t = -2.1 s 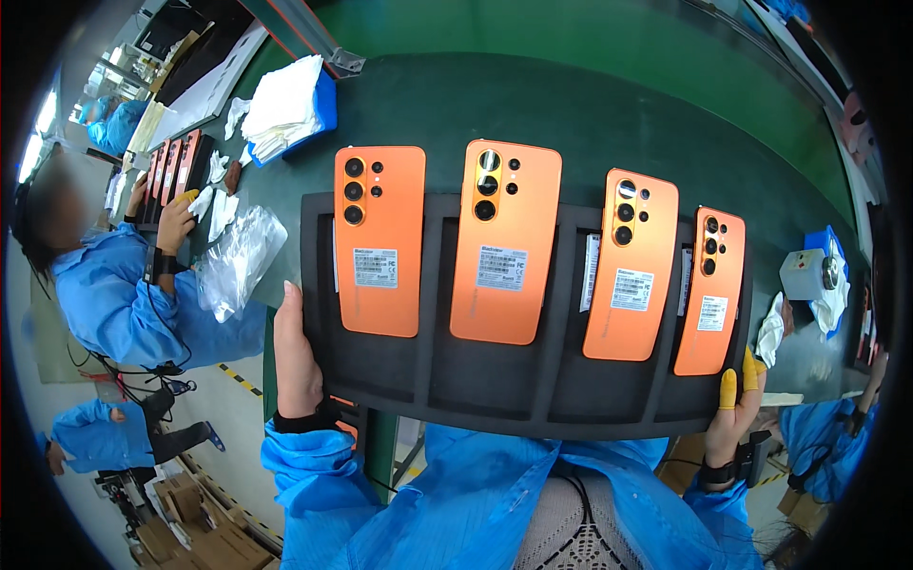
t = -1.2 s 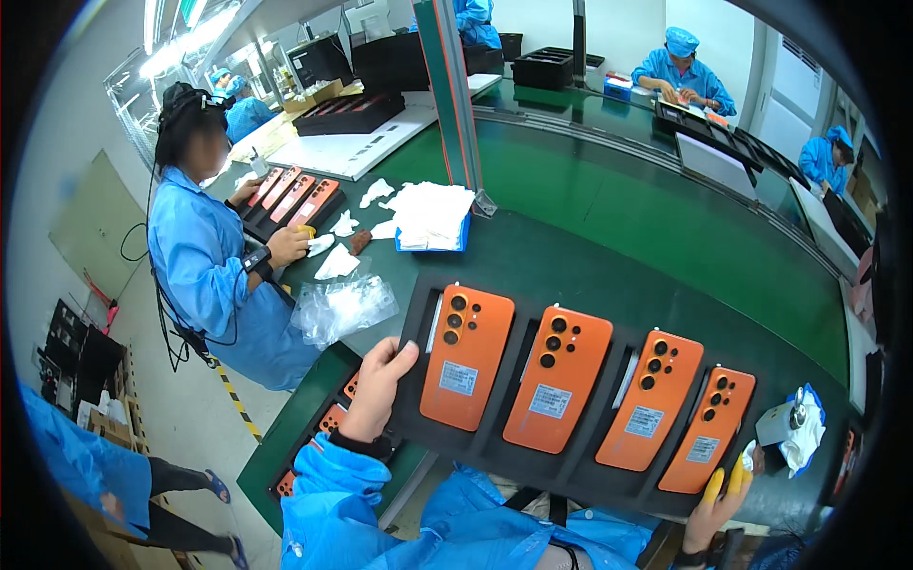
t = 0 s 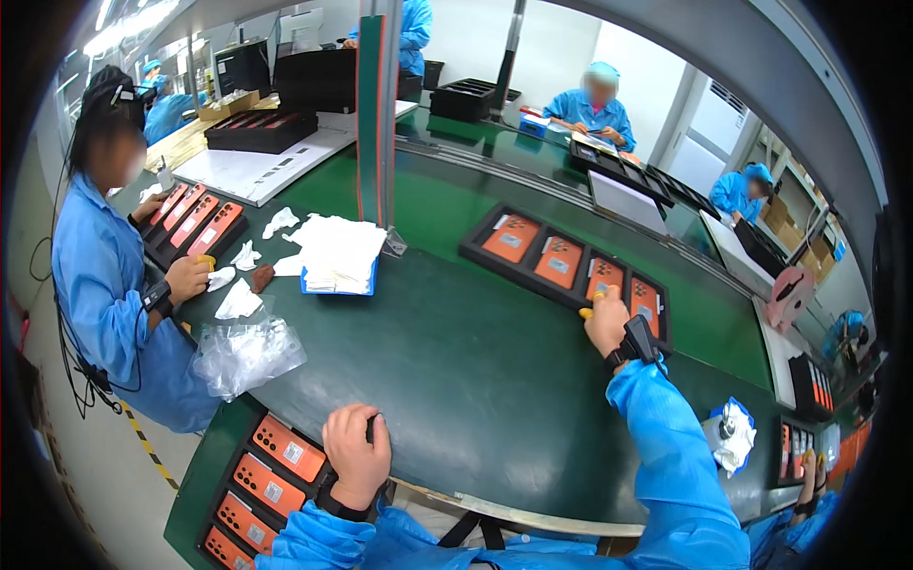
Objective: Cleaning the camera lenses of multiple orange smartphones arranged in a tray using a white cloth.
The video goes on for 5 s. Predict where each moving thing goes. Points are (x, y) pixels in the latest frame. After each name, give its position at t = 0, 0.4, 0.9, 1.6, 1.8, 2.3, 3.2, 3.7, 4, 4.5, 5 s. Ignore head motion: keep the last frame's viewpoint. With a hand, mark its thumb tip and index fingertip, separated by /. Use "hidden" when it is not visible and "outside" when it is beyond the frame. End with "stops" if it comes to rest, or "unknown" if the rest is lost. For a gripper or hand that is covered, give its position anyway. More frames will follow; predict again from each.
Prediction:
black foam tray of orange phones: (573, 271) (592, 279) stops
black foam tray of orange phones: (264, 499) (264, 499) (254, 501) (260, 520) (267, 529) (272, 537) (357, 475) (483, 440) stops
orange smartphone: (228, 553) (228, 553) (228, 553) outside outside (222, 558) (221, 483) (382, 411) (405, 410) stops
orange smartphone: (247, 523) (247, 523) (247, 523) (247, 547) (248, 556) (248, 560) (287, 485) (446, 433) (466, 430) stops
orange smartphone: (268, 486) (268, 486) (268, 486) (264, 510) (269, 525) (272, 543) (387, 489) (545, 456) (573, 453) stops
orange smartphone: (290, 447) (290, 447) (290, 447) (294, 476) (306, 498) (305, 519) (475, 471) (599, 460) (610, 452) stops
left hand: (379, 420)/(374, 413) (381, 422)/(377, 417) (298, 459)/(292, 462) (339, 526)/(319, 520) (349, 560)/(328, 553) (248, 555)/(231, 546) (170, 478)/(185, 473) (301, 388)/(292, 400) (412, 439)/(396, 411) (510, 484)/(495, 460) (529, 462)/(517, 479)
right hand: (593, 309)/(598, 300) (575, 315)/(574, 290) (496, 408)/(490, 385) (496, 420)/(487, 402) (418, 550)/(399, 532) (346, 551)/(353, 502) (527, 528)/(551, 471) (617, 511)/(638, 480) (555, 501)/(570, 468) (574, 500)/(591, 468) (593, 495)/(622, 465)

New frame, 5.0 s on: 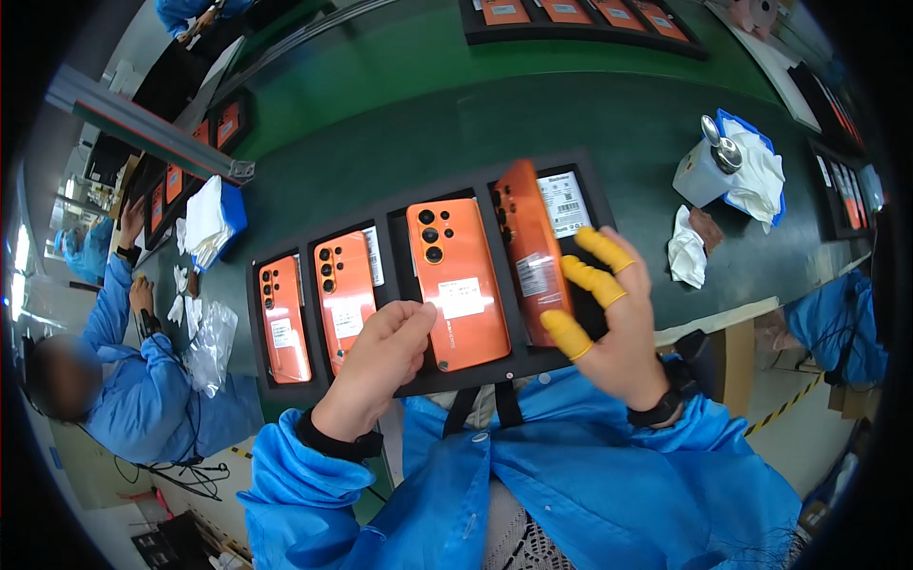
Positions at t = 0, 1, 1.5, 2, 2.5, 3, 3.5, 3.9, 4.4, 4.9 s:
orange smartphone: (456, 284) (452, 311) (454, 297) (430, 242) (429, 241) (482, 295) (486, 301) (486, 301) (486, 301) (477, 282)
orange smartphone: (534, 254) (515, 257) (552, 249) (549, 179) (534, 164) (545, 192) (526, 233) (535, 237) (559, 235) (541, 261)
left hand: (436, 306)/(439, 330) (443, 324)/(469, 300) (416, 304)/(443, 294) (374, 260)/(411, 241) (368, 260)/(412, 236) (472, 312)/(485, 306) (573, 295)/(474, 229) (526, 269)/(488, 246) (456, 316)/(440, 324) (516, 295)/(495, 284)
right hand: (549, 319)/(571, 264) (512, 342)/(537, 273) (591, 260)/(575, 218) (626, 160)/(579, 160) (614, 159)/(570, 149) (621, 169)/(579, 162) (588, 223)/(556, 201) (592, 239)/(563, 213) (617, 227)/(579, 198) (574, 280)/(554, 229)

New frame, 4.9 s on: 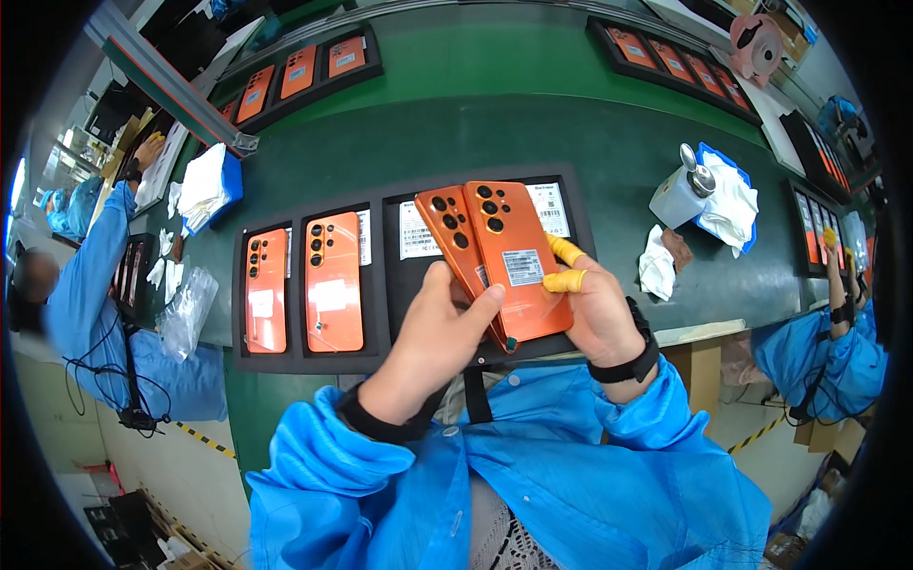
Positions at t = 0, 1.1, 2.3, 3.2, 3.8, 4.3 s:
orange smartphone: (462, 262) (442, 249) (386, 224) (332, 282) (404, 295) (412, 292)
orange smartphone: (519, 259) (554, 260) (569, 253) (532, 263) (558, 271) (582, 263)
left hand: (494, 285)/(474, 276) (452, 300)/(434, 301) (391, 268)/(383, 244) (327, 300)/(318, 275) (344, 312)/(363, 284) (350, 311)/(367, 283)
right hand: (548, 279)/(534, 234) (582, 284)/(546, 238) (583, 274)/(579, 225) (553, 281)/(564, 259) (560, 282)/(570, 262) (575, 273)/(588, 247)

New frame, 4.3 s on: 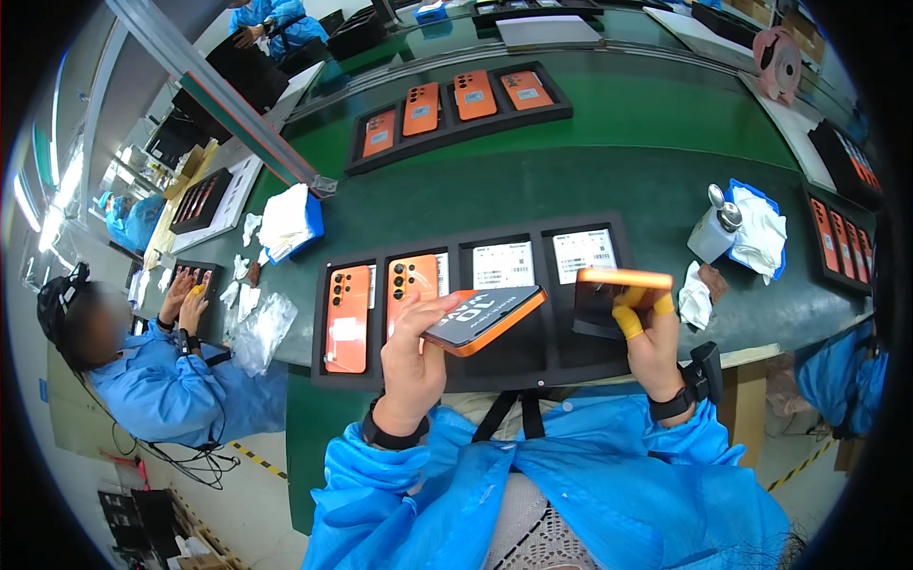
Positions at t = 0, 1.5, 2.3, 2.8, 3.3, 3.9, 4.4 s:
orange smartphone: (347, 319) (347, 319) (343, 298) (355, 325) (354, 324) (336, 338) (341, 341)
orange smartphone: (412, 299) (412, 299) (412, 299) (412, 299) (381, 305) stops
orange smartphone: (482, 319) (447, 283) (485, 257) stops
orange smartphone: (622, 295) (608, 185) (578, 239) stops
left hand: (426, 337)/(444, 312) (434, 319)/(435, 291) (367, 301)/(366, 287) (338, 317)/(337, 325) (346, 325)/(351, 330) (323, 334)/(348, 325) (332, 333)/(360, 324)
right hand: (617, 304)/(627, 281) (628, 212)/(641, 177) (550, 274)/(544, 240) (441, 358)/(451, 323) (395, 372)/(406, 322) stops

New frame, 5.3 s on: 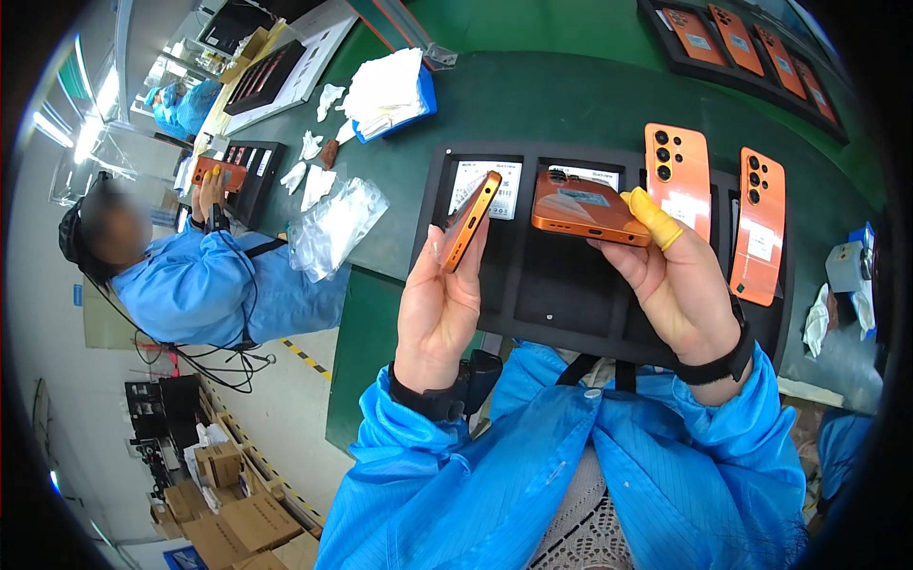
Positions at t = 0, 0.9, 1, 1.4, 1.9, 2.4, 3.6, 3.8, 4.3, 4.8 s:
orange smartphone: (471, 222) (464, 246) (465, 245) (461, 226) (462, 217) (462, 220) (458, 239) (464, 238) (478, 231) (458, 185)
orange smartphone: (588, 208) (589, 246) (603, 248) (610, 243) (620, 243) (603, 250) (598, 227) (593, 233) (643, 252) (676, 236)
left hand: (420, 227)/(452, 213) (455, 241)/(461, 225) (453, 239)/(455, 224) (464, 220)/(458, 216) (490, 258)/(452, 231) (452, 225)/(446, 216) (411, 256)/(419, 235) (413, 250)/(426, 234) (418, 247)/(431, 228) (436, 184)/(434, 156)
right hand: (648, 197)/(617, 196) (625, 229)/(595, 210) (617, 225)/(586, 223) (619, 226)/(586, 223) (635, 227)/(610, 244) (635, 238)/(616, 221) (635, 265)/(638, 234) (636, 265)/(639, 235) (652, 262)/(654, 236) (679, 258)/(691, 209)

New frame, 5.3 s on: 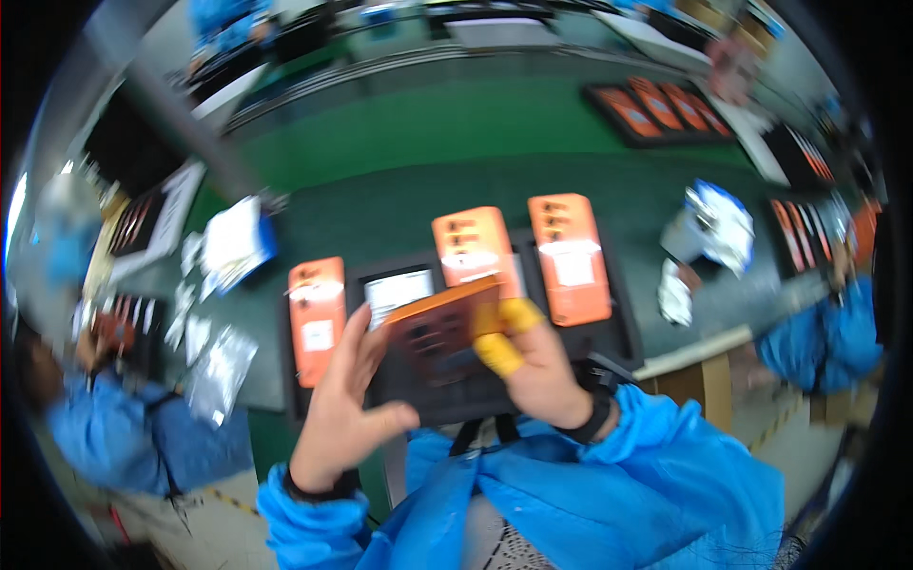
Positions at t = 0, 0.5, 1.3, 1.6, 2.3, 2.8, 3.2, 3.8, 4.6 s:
orange smartphone: (442, 328) (442, 346) (459, 348) (485, 346) (520, 346) (501, 387) (498, 392) (400, 367) (389, 301)
white cleaning cloth: (675, 294) (675, 294) (668, 294) (665, 282) (589, 289) (532, 355) (549, 318) (577, 286) (607, 249)
left hand: (407, 382)/(369, 313) (426, 367)/(405, 338) (450, 370)/(425, 331) (476, 368)/(458, 337) (494, 374)/(495, 339) (472, 395)/(487, 360) (486, 402)/(479, 382) (394, 363)/(364, 316) (314, 397)/(294, 377)
right hand: (478, 343)/(471, 317) (641, 314)/(641, 294) (683, 321)/(682, 308) (677, 303)/(679, 288) (638, 310)/(625, 275) (554, 401)/(522, 384) (572, 345)/(546, 325) (601, 277)/(594, 235) (416, 294)/(425, 299)

